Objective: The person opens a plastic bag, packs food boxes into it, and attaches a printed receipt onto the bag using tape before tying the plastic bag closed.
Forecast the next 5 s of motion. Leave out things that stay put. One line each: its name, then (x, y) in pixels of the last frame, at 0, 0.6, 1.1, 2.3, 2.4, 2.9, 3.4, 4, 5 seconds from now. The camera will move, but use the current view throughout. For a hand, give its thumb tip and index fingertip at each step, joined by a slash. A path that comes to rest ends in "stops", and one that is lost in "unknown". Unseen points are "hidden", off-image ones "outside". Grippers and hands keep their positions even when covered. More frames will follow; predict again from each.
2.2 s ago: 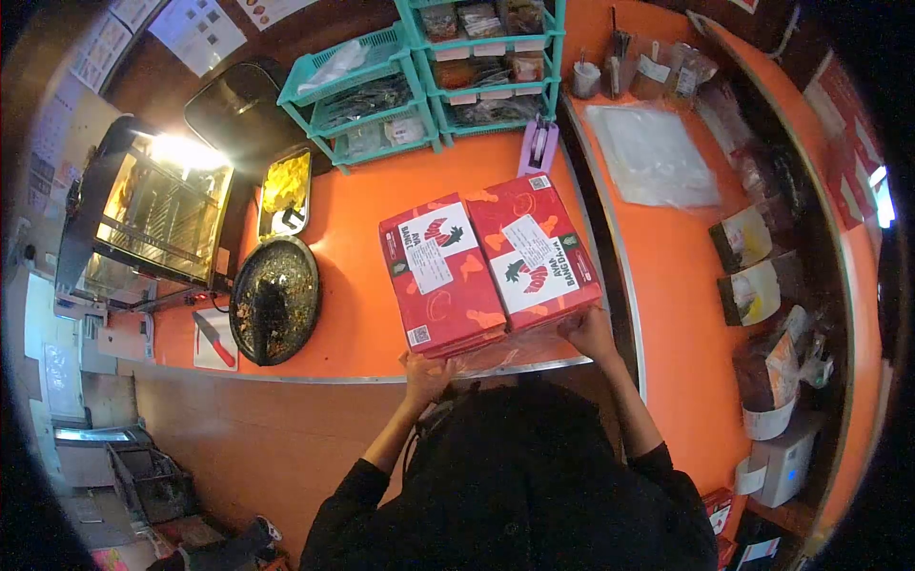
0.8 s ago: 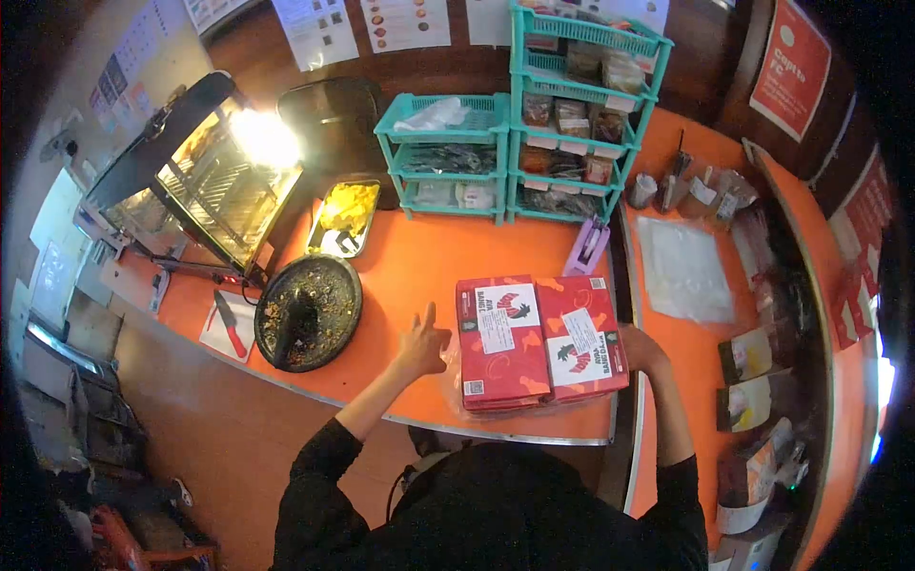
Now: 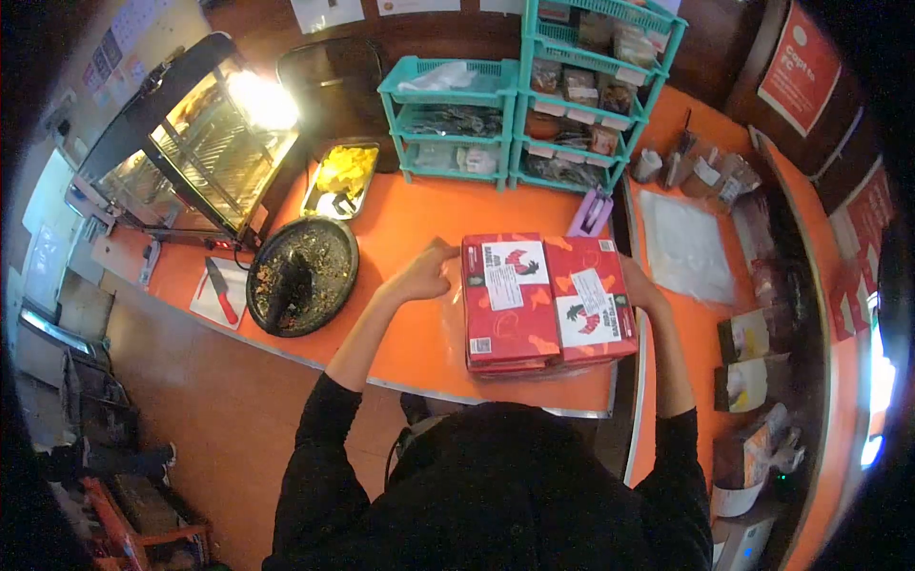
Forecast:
stack of red food boxes: (509, 301) (509, 301) (509, 301) (509, 301) (509, 301) (528, 303) (524, 289) (520, 296) (498, 292)
clear plastic carrier bag: (540, 357) (533, 370) (533, 368) (511, 371) (508, 374) (487, 351) (474, 346) (509, 357) (540, 351)
left hand: (440, 282)/(467, 250) (436, 349)/(441, 337) (456, 406)/(459, 381) (461, 397)/(457, 381) (463, 404)/(456, 387) (473, 415)/(470, 412) (478, 412)/(480, 404) (504, 413)/(506, 392) (459, 390)/(459, 363)
right hand: (592, 291)/(589, 261) (625, 335)/(625, 319) (624, 376)/(622, 367) (503, 421)/(490, 392) (497, 419)/(488, 392) (483, 402)/(478, 390) (473, 388)/(471, 370) (522, 402)/(528, 392) (586, 392)/(607, 395)

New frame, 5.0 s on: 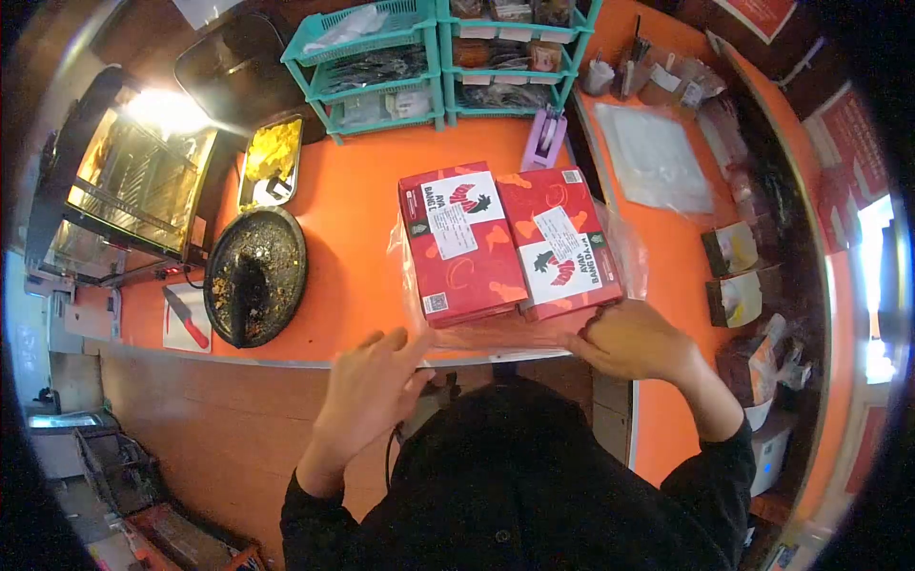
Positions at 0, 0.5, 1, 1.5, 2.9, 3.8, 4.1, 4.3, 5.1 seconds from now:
clear plastic carrier bag: (515, 307) (543, 307) (546, 309) (578, 358) (203, 181) stops
bundle of disposable plastic gloves: (346, 27) (346, 27) (346, 27) (346, 27) (332, 34) outside (212, 72) (199, 117) (208, 199)
left hand: (431, 377)/(424, 347) (360, 298)/(376, 279) (413, 191)/(385, 202) (406, 207)/(387, 214) (282, 202)/(280, 197) (255, 115)/(287, 98) (224, 147)/(278, 90) (201, 154)/(238, 116) (206, 223)/(239, 193)
right hand: (575, 349)/(599, 344) (667, 251)/(647, 242) (619, 159)/(633, 167) (649, 135)/(655, 173) (336, 36)/(345, 26) outside (260, 33)/(269, 33) (250, 88)/(273, 76) (233, 157)/(236, 141)

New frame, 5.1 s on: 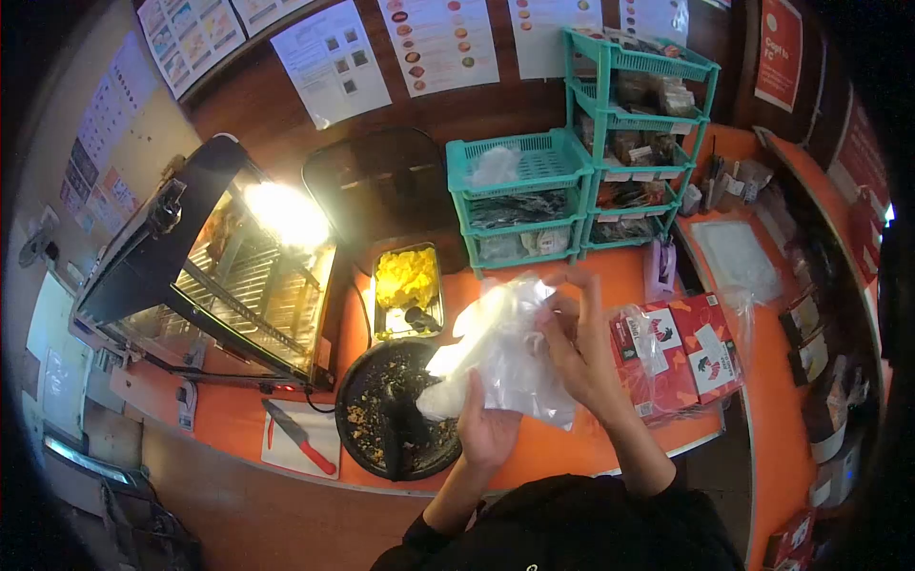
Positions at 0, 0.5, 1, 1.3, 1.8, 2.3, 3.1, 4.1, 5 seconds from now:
left hand: (468, 372)/(498, 343) (490, 380)/(502, 350) (480, 376)/(504, 352) (487, 381)/(500, 355) (484, 379)/(503, 356) (471, 369)/(502, 352) (473, 372)/(500, 355) stops
right hand: (542, 314)/(542, 297) (550, 338)/(534, 300) (537, 352)/(534, 317) (549, 351)/(535, 323) (532, 359)/(531, 322) (528, 370)/(517, 334) (521, 371)/(517, 332) (525, 358)/(518, 324) (522, 360)/(518, 321)

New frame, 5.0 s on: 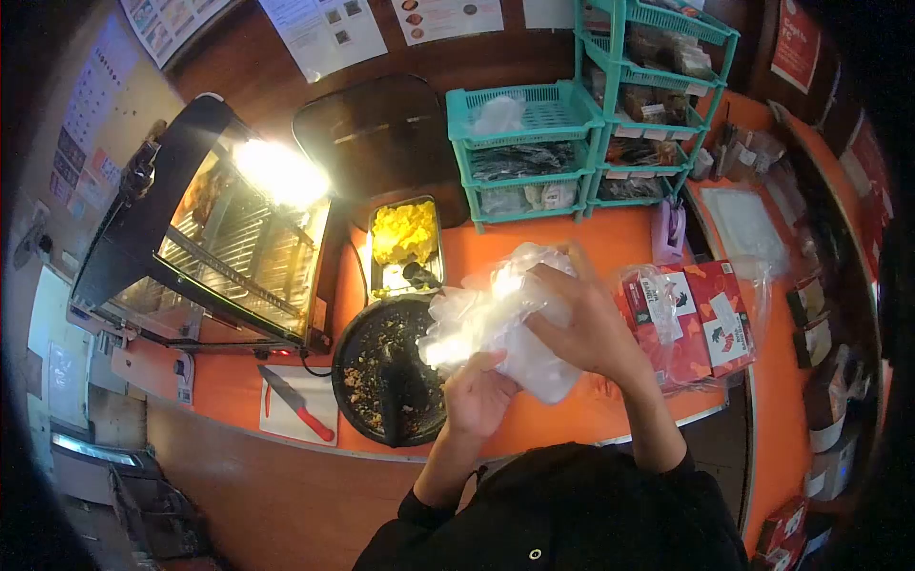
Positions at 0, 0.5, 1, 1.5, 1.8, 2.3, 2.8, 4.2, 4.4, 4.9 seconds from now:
clear plastic carrier bag: (686, 327) (686, 327) (686, 327) (686, 327) (686, 327) (686, 327) (686, 327) (684, 347) (694, 333) (697, 333)
bundle of disposable plastic gloves: (508, 331) (506, 331) (509, 331) (512, 329) (527, 332) (477, 87) (500, 118) stops
few clear disposable gloves: hidden hidden hidden hidden (563, 256) (796, 282) (781, 250) hidden hidden hidden
left hand: (479, 340)/(504, 315) (481, 335)/(509, 318) (492, 343)/(511, 322) (487, 336)/(509, 317) (478, 334)/(501, 312) (472, 90)/(476, 85) (635, 299)/(670, 256) (653, 294)/(661, 288) (691, 289)/(696, 273) (725, 288)/(724, 301)
right hand: (532, 321)/(528, 277) (523, 335)/(527, 278) (537, 319)/(536, 272) (536, 324)/(536, 276) (584, 277)/(583, 243) (807, 308)/(823, 282) (785, 286)/(803, 267) (688, 327)/(682, 306) (745, 303)/(754, 288) (719, 338)/(728, 305)

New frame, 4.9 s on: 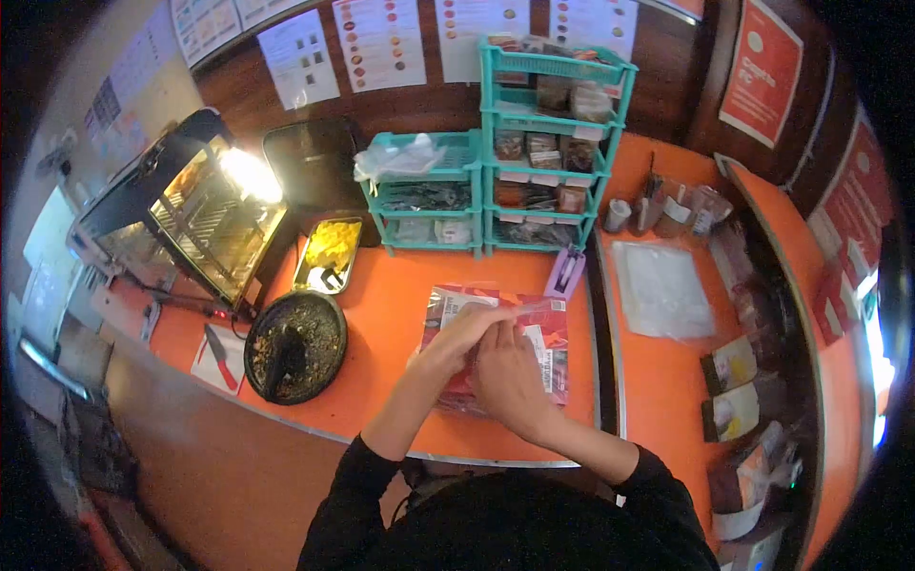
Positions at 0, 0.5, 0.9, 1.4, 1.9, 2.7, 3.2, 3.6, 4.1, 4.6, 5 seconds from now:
thin white cable tie: hidden hidden hidden hidden hidden hidden (644, 252) (518, 317) (511, 325) (501, 322) (499, 318)
left hand: (510, 308)/(515, 324) (506, 330)/(492, 329) (498, 324)/(487, 324) (495, 330)/(489, 330) (499, 330)/(493, 336) (488, 325)/(503, 339) (492, 323)/(511, 331) (479, 308)/(516, 314) (483, 327)/(501, 329) (464, 320)/(471, 316) (477, 317)/(479, 311)
right hand: (483, 352)/(497, 321) (479, 300)/(472, 303) (491, 312)/(495, 309) (498, 315)/(501, 314) (599, 235)/(599, 233) (621, 202)/(622, 198) (643, 254)/(636, 246) (539, 317)/(538, 308) (529, 327)/(527, 321) (522, 321)/(522, 313) (520, 326)/(517, 315)

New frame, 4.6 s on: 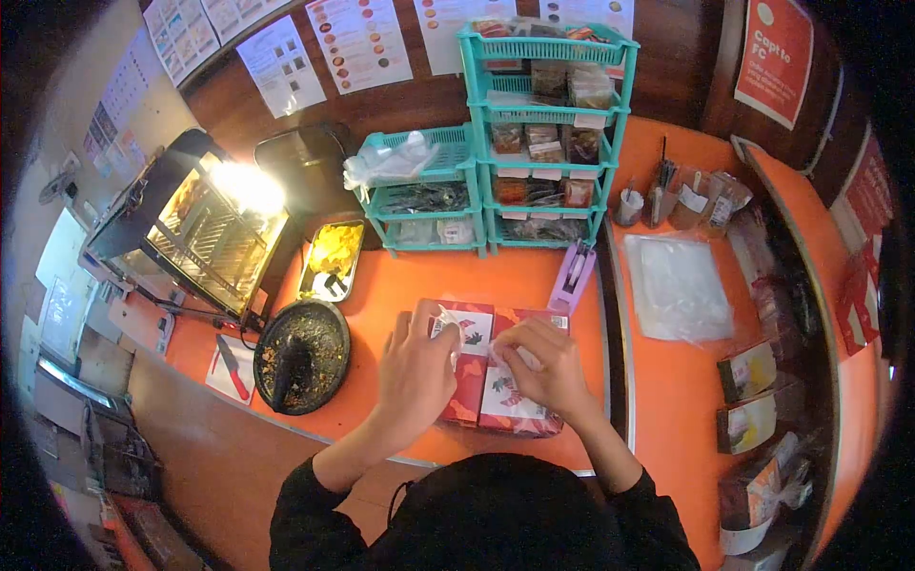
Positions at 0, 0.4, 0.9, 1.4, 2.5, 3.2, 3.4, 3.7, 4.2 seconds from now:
clear plastic carrier bag: (488, 368) (488, 367) (493, 369) (495, 368) (490, 373) (482, 363) (483, 374) (484, 405) (502, 399)
thin white cable tie: (483, 351) (482, 345) (485, 341) (483, 343) (489, 349) (472, 311) (493, 357) hidden hidden
left hand: (443, 349)/(451, 345) (459, 344)/(460, 339) (474, 343)/(473, 338) (471, 342)/(472, 338) (480, 355)/(478, 347) (457, 340)/(454, 333) (456, 325)/(453, 319) (544, 449)/(539, 438) outside/(638, 565)
right hand: (508, 349)/(506, 341) (505, 354)/(502, 343) (495, 340)/(496, 331) (497, 339)/(497, 331) (514, 337)/(512, 321) (486, 336)/(488, 335) (538, 426)/(538, 403) outside unknown

